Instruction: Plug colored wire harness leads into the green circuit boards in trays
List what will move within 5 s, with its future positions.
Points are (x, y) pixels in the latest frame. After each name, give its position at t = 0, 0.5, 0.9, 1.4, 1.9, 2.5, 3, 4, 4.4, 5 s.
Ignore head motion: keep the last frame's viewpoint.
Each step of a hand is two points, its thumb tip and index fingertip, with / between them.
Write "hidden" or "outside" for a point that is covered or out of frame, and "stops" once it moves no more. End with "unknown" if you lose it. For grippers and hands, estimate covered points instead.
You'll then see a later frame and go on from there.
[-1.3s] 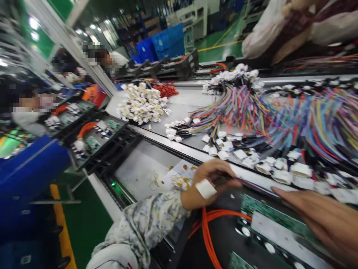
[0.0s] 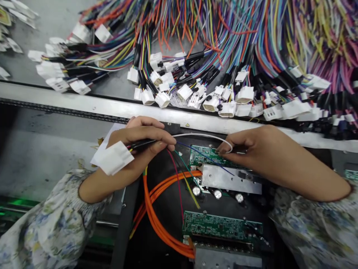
wire harness with white and yellow six-pin connector: (148, 148) (156, 141) (152, 138) (158, 143) (156, 137) (158, 137) (157, 136) (161, 132) (172, 147) (168, 144)
left hand: (166, 140)/(175, 142) (171, 137)/(176, 125) (167, 135)/(174, 125) (170, 138)/(176, 129) (170, 135)/(174, 124) (170, 135)/(173, 124) (169, 136)/(174, 124) (171, 134)/(173, 118) (175, 143)/(174, 135) (174, 142)/(174, 133)
right hand: (222, 152)/(220, 155) (209, 181)/(210, 187) (198, 155)/(199, 155) (203, 159)/(204, 160) (197, 159)/(200, 161) (198, 157)/(200, 159) (197, 159)/(197, 161) (205, 181)/(205, 180) (196, 152)/(197, 153) (200, 154)/(200, 158)

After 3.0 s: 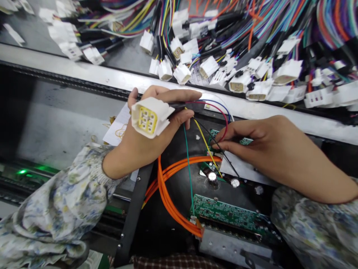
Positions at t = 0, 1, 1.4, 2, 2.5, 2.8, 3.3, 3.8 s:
wire harness with white and yellow six-pin connector: (175, 113) (189, 105) (194, 127) (188, 124) (193, 120) (191, 122) (193, 120) (202, 129)
left hand: (190, 112)/(197, 98) (192, 109)/(197, 91) (195, 121)/(194, 113) (193, 120)/(194, 111) (192, 121)/(189, 113) (194, 123)/(191, 114) (193, 120)/(192, 106) (187, 124)/(198, 125)
right hand: (216, 142)/(215, 145) (224, 165)/(224, 165) (216, 135)/(217, 136) (221, 137)/(220, 142) (216, 147)/(218, 149) (213, 140)/(214, 141) (208, 151)/(217, 154) (217, 139)/(219, 142)

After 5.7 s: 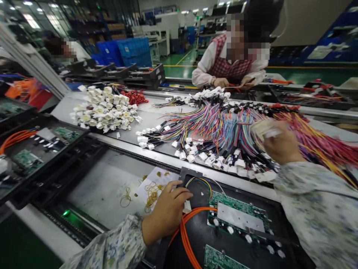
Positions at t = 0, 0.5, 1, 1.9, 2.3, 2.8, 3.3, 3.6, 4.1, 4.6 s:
wire harness with white and yellow six-pin connector: (191, 188) (194, 180) (194, 180) (194, 180) (194, 180) (194, 180) hidden hidden hidden hidden
multicolored wire harness with several white connectors: (265, 136) (239, 168) (212, 202) (202, 194) (203, 194) (201, 186) (199, 186) (196, 185) (195, 185) (196, 180)

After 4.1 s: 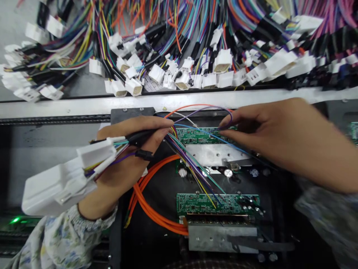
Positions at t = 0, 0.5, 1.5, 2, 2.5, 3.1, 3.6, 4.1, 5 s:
multicolored wire harness with several white connectors: (137, 140) (128, 132) (131, 138) (135, 137) (143, 135) (143, 135) (145, 135) (143, 140) (152, 144)
left hand: (165, 129)/(172, 125) (162, 121)/(157, 84) (160, 121)/(171, 118) (161, 123)/(172, 120) (161, 124)/(173, 113) (159, 122)/(170, 113) (161, 123)/(170, 112) (160, 125)/(167, 112) (160, 125)/(175, 120)
right hand: (226, 131)/(224, 133) (250, 130)/(253, 132) (236, 127)/(236, 128) (248, 133)/(241, 133) (217, 142)/(219, 147) (210, 129)/(207, 131) (214, 132)/(210, 136) unknown

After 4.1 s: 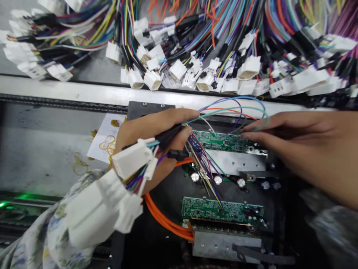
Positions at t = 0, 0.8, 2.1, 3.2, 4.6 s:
multicolored wire harness with several white connectors: (165, 140) (167, 143) (167, 137) (167, 135) (162, 128)
left hand: (187, 126)/(197, 113) (186, 126)/(205, 123) (186, 124)/(199, 114) (184, 122)/(191, 104) (187, 121)/(195, 101)

